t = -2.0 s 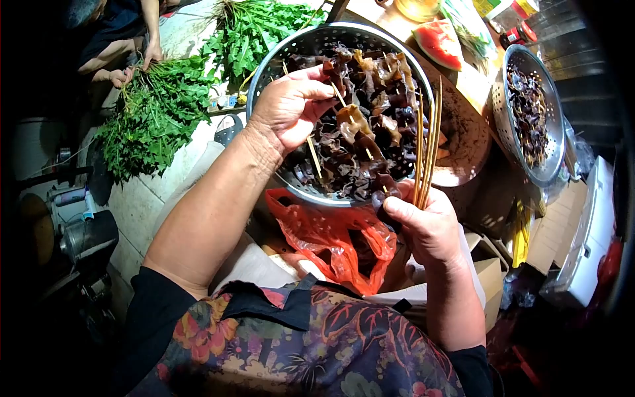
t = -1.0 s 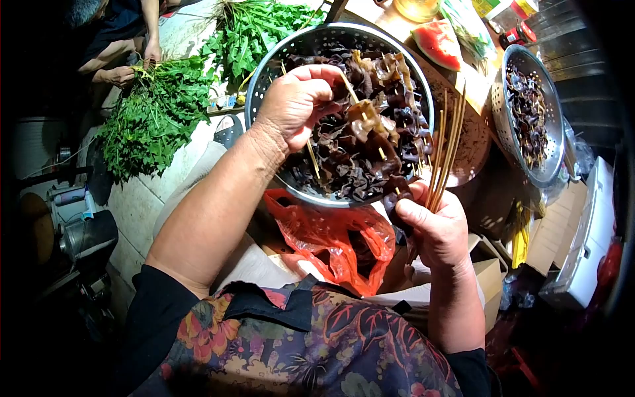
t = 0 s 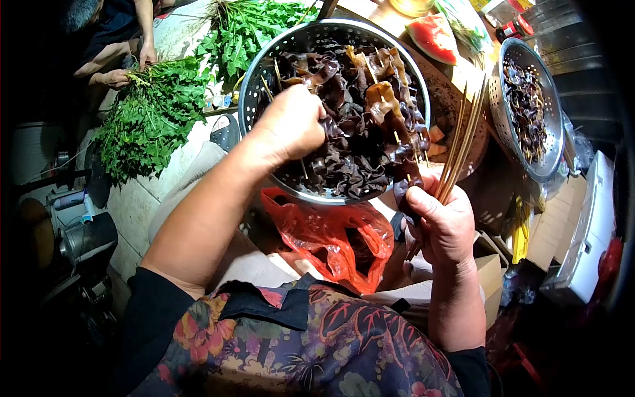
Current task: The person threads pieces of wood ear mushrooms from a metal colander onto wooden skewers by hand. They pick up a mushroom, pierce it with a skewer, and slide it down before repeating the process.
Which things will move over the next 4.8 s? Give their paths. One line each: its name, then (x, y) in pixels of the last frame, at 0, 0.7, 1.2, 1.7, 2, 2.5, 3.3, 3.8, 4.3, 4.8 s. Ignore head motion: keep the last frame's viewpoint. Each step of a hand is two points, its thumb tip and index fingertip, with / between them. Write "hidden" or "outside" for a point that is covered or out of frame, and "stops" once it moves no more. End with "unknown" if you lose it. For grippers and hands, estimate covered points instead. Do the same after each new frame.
bundle of wooden skewers: (452, 167) (421, 164) (421, 166) (416, 168) (415, 168) (416, 168) (411, 167) (413, 163) (408, 169) (406, 171)
wooden skewer loaded with mushrooms: (394, 129) (356, 145) (358, 148) (356, 150) (357, 150) (360, 148) (352, 147) stops
dark wood ear mushroom piece: hidden (305, 65) (321, 71) (315, 68) (318, 72) (324, 79) (327, 85) (335, 88) stops
left hand: (316, 126)/(318, 122) (311, 73)/(312, 64) (321, 87)/(321, 66) (314, 74)/(320, 71) (313, 77)/(326, 74) (329, 90)/(335, 87) (313, 74)/(320, 71) (325, 89)/(331, 84) (310, 76)/(319, 71) (317, 77)/(320, 70)
right hand: (415, 194)/(412, 189) (385, 203)/(387, 202) (385, 204)/(388, 200) (382, 205)/(378, 199) (380, 206)/(378, 199) (381, 203)/(378, 198) (378, 203)/(377, 198) (377, 196)/(376, 196) (373, 200)/(372, 196) (371, 201)/(370, 198)

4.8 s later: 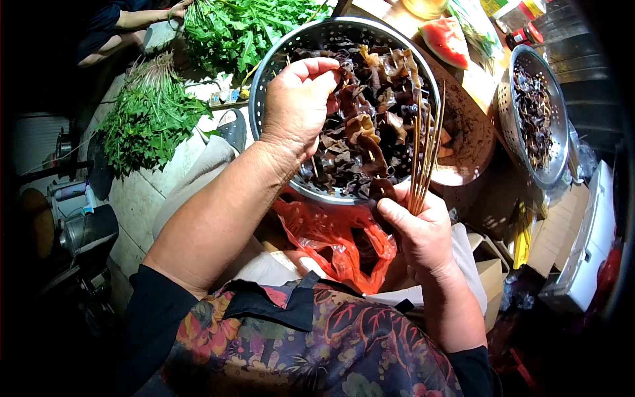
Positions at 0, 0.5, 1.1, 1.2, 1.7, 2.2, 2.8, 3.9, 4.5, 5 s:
bundle of wooden skewers: (420, 174) (423, 172) (418, 174) (418, 175) (405, 176) (413, 177) (412, 160) (409, 159) (473, 141) (448, 113)
wooden skewer loaded with mushrooms: (368, 148) (372, 147) (370, 146) (372, 146) (374, 135) (371, 129) (362, 127) (364, 134) (432, 103) (416, 111)
dark wood ear mushroom piece: (347, 87) (354, 95) (351, 91) (353, 90) (373, 83) (362, 75) (347, 81) (354, 104) (426, 63) hidden
left hand: (334, 75)/(336, 68) (344, 81)/(348, 75) (342, 73)/(344, 74) (342, 76)/(344, 74) (359, 81)/(359, 70) (350, 80)/(350, 51) (327, 57)/(342, 60) (351, 98)/(355, 101) (338, 75)/(349, 54) (381, 375)/(377, 366)
right hand: (384, 203)/(383, 200) (387, 201)/(386, 199) (384, 204)/(383, 201) (385, 205)/(383, 201) (381, 206)/(379, 196) (382, 204)/(381, 195) (375, 195)/(372, 191) (370, 192)/(369, 184) (436, 158)/(435, 157) (426, 131)/(428, 132)

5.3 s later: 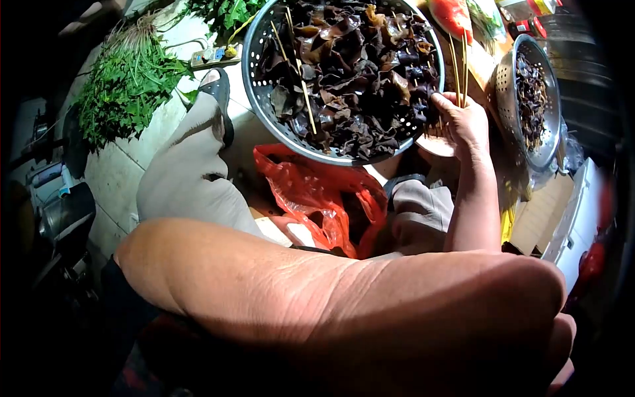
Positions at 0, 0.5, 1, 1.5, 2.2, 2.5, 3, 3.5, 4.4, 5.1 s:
bundle of wooden skewers: (461, 84) (480, 84) (444, 93) (422, 101) (420, 106) (424, 110) (426, 111) (418, 114) (429, 118) (428, 118)
wooden skewer loaded with mushrooms: (423, 79) (438, 78) stops
single wooden skewer: hidden hidden hidden (404, 79) (391, 88) (395, 89) (395, 92) (385, 90) (399, 96) (377, 68)
small wood ear mushroom piece: hidden hidden hidden (363, 40) (363, 38) (374, 39) (382, 48) (369, 43) (392, 54) (348, 7)
left hand: (422, 343)/(428, 346) (405, 90)/(445, 87) (333, 104)/(341, 93) (362, 45)/(365, 43) (364, 43)/(369, 37) (369, 42)/(373, 38) (371, 34)/(376, 38) (356, 30)/(366, 35) (382, 50)/(387, 47) (339, 4)/(343, 9)
right hand: (434, 96)/(436, 97) (475, 95)/(453, 96) (441, 113)/(419, 113) (419, 126)/(400, 125) (404, 135)/(406, 137) (410, 135)/(410, 137) (409, 134)/(409, 133) (399, 138)/(401, 134) (409, 138)/(410, 137) (414, 139)/(410, 138)

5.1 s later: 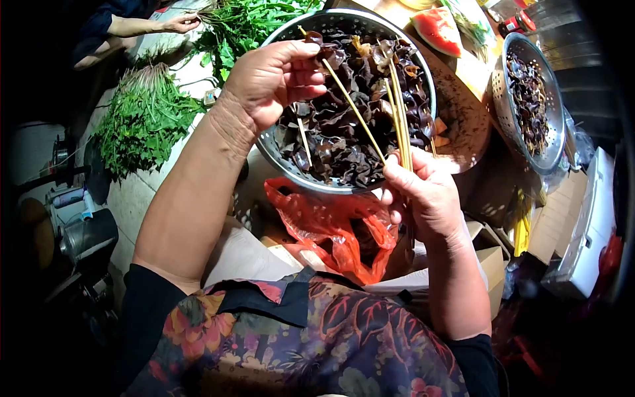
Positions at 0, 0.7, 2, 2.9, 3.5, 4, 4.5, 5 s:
bundle of wooden skewers: (404, 144) (414, 136) (430, 142) (427, 135) (426, 138) (428, 139) (437, 139) (440, 139)
single wooden skewer: (351, 104) (350, 91) (367, 87) (339, 80) (346, 90) (346, 93) (355, 105) (354, 103)
small wood ear mushroom piece: (320, 50) (385, 148) (400, 141) hidden hidden hidden hidden hidden
brown wood ear mushroom piece: hidden hidden (326, 73) (362, 125) (390, 138) (391, 141) stops
left hand: (312, 49)/(317, 52) (378, 132)/(375, 125) (318, 78)/(330, 71) (370, 145)/(381, 124) (376, 129)/(378, 120) (382, 150)/(385, 126) (373, 175)/(380, 159) (373, 162)/(386, 148)
right hand: (391, 166)/(390, 166) (393, 153)/(386, 151) (408, 153)/(404, 152) (396, 146)/(395, 138) (397, 159)/(398, 149) (395, 155)/(396, 143) (402, 149)/(404, 147) (406, 146)/(407, 145)

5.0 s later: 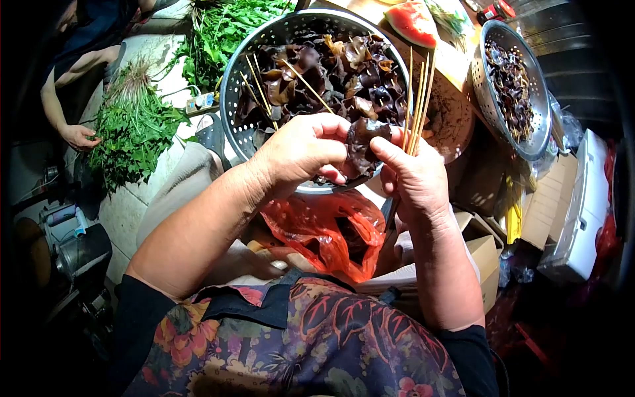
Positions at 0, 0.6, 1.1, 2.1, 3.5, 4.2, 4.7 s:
bundle of wooden skewers: (414, 131) (403, 134) (400, 134) (356, 124) (367, 126) (375, 128) (380, 131)
single wooden skewer: (322, 102) (321, 103) (322, 106) (313, 98) (296, 109) (302, 109) (309, 113)
brown wood ear mushroom piece: (365, 142) (349, 164) (341, 172) (271, 87) (247, 61) (248, 61) (263, 58)
left hand: (345, 160)/(359, 145) (362, 146)/(359, 156) (353, 147)/(358, 161) (272, 90)/(281, 85) (246, 61)/(245, 52) (259, 65)/(248, 48) (255, 59)/(260, 53)
right hand: (378, 141)/(380, 140) (366, 153)/(371, 146) (360, 159)/(362, 155) (339, 148)/(337, 135) (334, 169)/(333, 162) (341, 168)/(340, 162) (345, 167)/(344, 163)

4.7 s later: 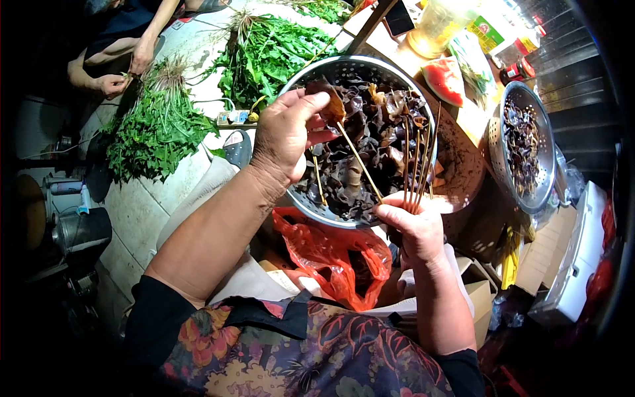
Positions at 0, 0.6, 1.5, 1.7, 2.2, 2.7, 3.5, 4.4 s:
bundle of wooden skewers: (414, 184) (411, 188) (418, 191) (416, 192) (422, 188) (421, 193) (455, 190) (455, 191)
single wooden skewer: (358, 159) (355, 161) (359, 161) (358, 164) (372, 156) (374, 158) (416, 147) (415, 147)
small wood ear mushroom piece: hidden hidden hidden hidden hidden (393, 233) (422, 188) (422, 189)
brown wood ear mushroom piece: (328, 102) (335, 123) (341, 117) (338, 124) (373, 159) (384, 185) (417, 168) (421, 170)
left hand: (322, 102)/(326, 97) (328, 114)/(339, 112) (333, 102)/(336, 100) (326, 102)/(328, 98) (369, 144)/(368, 142) (385, 186)/(385, 169) (346, 169)/(345, 158) (354, 182)/(337, 177)
right hand: (382, 210)/(381, 206) (378, 217)/(375, 210) (384, 218)/(380, 213) (384, 220)/(379, 214) (387, 210)/(385, 205) (388, 209)/(388, 196) (422, 201)/(422, 194) (423, 202)/(423, 193)

